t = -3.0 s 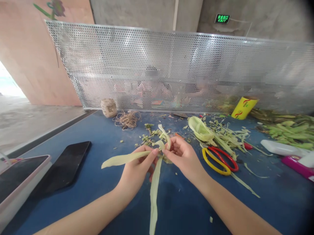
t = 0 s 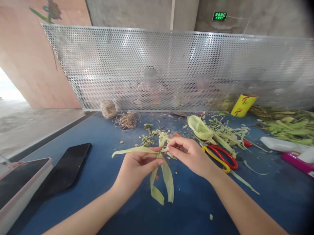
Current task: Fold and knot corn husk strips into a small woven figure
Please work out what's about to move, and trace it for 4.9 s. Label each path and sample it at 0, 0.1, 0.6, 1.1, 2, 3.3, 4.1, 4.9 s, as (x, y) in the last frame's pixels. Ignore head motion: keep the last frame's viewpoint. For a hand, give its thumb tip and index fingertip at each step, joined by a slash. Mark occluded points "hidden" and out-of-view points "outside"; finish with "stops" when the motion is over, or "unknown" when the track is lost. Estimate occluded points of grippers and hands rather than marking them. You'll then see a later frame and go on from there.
knotted pale green corn husk strips: (161, 151) (162, 153) (160, 155) (158, 155) (166, 165) (161, 153) (159, 155) (164, 164)
left hand: (165, 161)/(165, 160) (166, 161)/(164, 166) (162, 153)/(156, 163) (159, 148)/(162, 163) (171, 170)/(174, 172) (162, 155)/(164, 153) (160, 156)/(159, 158) (167, 176)/(170, 181)
right hand: (168, 148)/(168, 154) (168, 148)/(169, 155) (165, 165)/(169, 156) (166, 167)/(161, 155) (169, 149)/(167, 150) (164, 147)/(163, 150) (167, 161)/(159, 165) (165, 159)/(168, 158)

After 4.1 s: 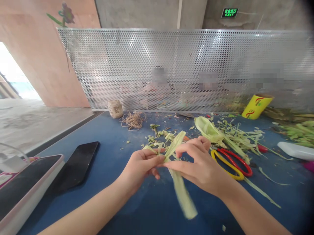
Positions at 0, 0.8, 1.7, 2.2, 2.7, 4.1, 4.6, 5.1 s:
knotted pale green corn husk strips: (167, 157) (172, 166) (170, 169) (174, 172) (178, 180) (173, 176) stops
left hand: (168, 158)/(167, 159) (176, 179)/(179, 184) (174, 166)/(172, 176) (178, 166)/(177, 182) (182, 175)/(180, 192) (176, 170)/(176, 184) stops
right hand: (176, 164)/(167, 167) (173, 161)/(176, 160) (176, 159)/(179, 170) (176, 161)/(173, 171) (169, 163)/(171, 163) (178, 174)/(174, 176) (178, 172)/(174, 173) (174, 178)/(175, 184)

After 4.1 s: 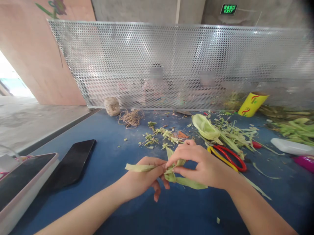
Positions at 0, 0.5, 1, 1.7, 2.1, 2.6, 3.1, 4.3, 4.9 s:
knotted pale green corn husk strips: (170, 172) (169, 172) (168, 171) (167, 174) (167, 168) (159, 152) (158, 150) (157, 149) (168, 159)
left hand: (172, 167)/(172, 181) (171, 164)/(173, 179) (172, 164)/(171, 180) (167, 170)/(169, 185) (169, 163)/(173, 176) (160, 148)/(167, 150) (157, 142)/(165, 149) (165, 154)/(163, 145) (174, 164)/(174, 164)
right hand: (175, 170)/(170, 173) (174, 168)/(170, 169) (171, 174)/(172, 180) (169, 178)/(170, 186) (172, 165)/(168, 164) (178, 164)/(176, 160) (159, 163)/(160, 172) (171, 149)/(172, 152) (174, 147)/(173, 150)

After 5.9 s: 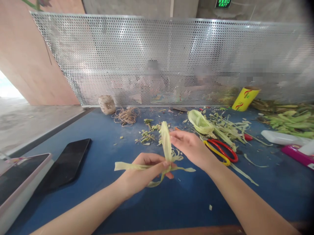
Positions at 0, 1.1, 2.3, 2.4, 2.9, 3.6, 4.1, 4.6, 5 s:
knotted pale green corn husk strips: (168, 163) (162, 151) (154, 142) (151, 138) (150, 141) (148, 143) (147, 142) (147, 142) (157, 147)
left hand: (172, 162)/(173, 172) (155, 143)/(152, 162) (159, 144)/(158, 144) (155, 141)/(153, 136) (152, 140)/(150, 140) (156, 147)/(155, 143) (156, 145)/(150, 147) (153, 141)/(152, 147) (161, 152)/(155, 140)
right hand: (169, 139)/(165, 142) (160, 149)/(163, 158) (162, 148)/(161, 132) (159, 156)/(159, 137) (163, 148)/(166, 162) (170, 143)/(167, 153) (171, 145)/(169, 153) (178, 140)/(177, 147) (175, 140)/(168, 143)

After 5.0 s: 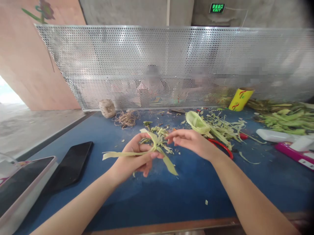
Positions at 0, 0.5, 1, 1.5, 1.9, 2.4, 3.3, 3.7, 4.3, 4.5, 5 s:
knotted pale green corn husk strips: (155, 147) (159, 154) (160, 155) (157, 150) (160, 152) (165, 148) (160, 151) (161, 151) (160, 150) (160, 150) (165, 148)
left hand: (158, 151)/(153, 141) (162, 163)/(153, 146) (156, 147)/(151, 143) (159, 153)/(153, 139) (158, 156)/(151, 129) (160, 154)/(154, 130) (162, 153)/(161, 156) (162, 156)/(163, 156) (160, 154)/(153, 137) (159, 153)/(151, 135) (161, 157)/(154, 136)
right hand: (172, 140)/(166, 143) (163, 162)/(155, 146) (162, 152)/(168, 167) (164, 154)/(155, 149) (164, 160)/(155, 154) (162, 154)/(161, 150) (159, 148)/(159, 147) (163, 142)/(162, 139) (160, 156)/(158, 151) (159, 156)/(157, 150) (163, 150)/(162, 149)

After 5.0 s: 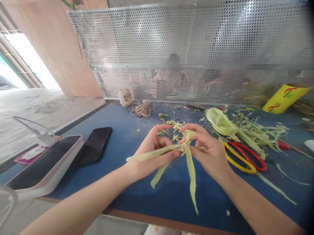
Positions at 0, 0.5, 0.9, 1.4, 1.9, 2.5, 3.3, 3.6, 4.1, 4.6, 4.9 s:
knotted pale green corn husk strips: (185, 144) (183, 139) (186, 142) (182, 140) (179, 141) (174, 138) (175, 139) (176, 140) (174, 139) (173, 141) (172, 141)
left hand: (181, 153)/(172, 129) (180, 153)/(168, 137) (174, 147)/(172, 160) (169, 139)/(169, 154) (181, 150)/(179, 142) (176, 143)/(171, 135) (176, 142)/(176, 144) (177, 142)/(180, 143) (175, 139)/(173, 141) (179, 144)/(176, 146) (179, 142)/(174, 149)
right hand: (182, 145)/(181, 144) (179, 144)/(179, 145) (178, 147)/(179, 148) (180, 145)/(179, 150) (180, 146)/(179, 147) (179, 146)/(173, 138) (179, 144)/(177, 140) (179, 142)/(176, 137) (178, 145)/(173, 136) (182, 147)/(176, 138) (182, 147)/(177, 140)

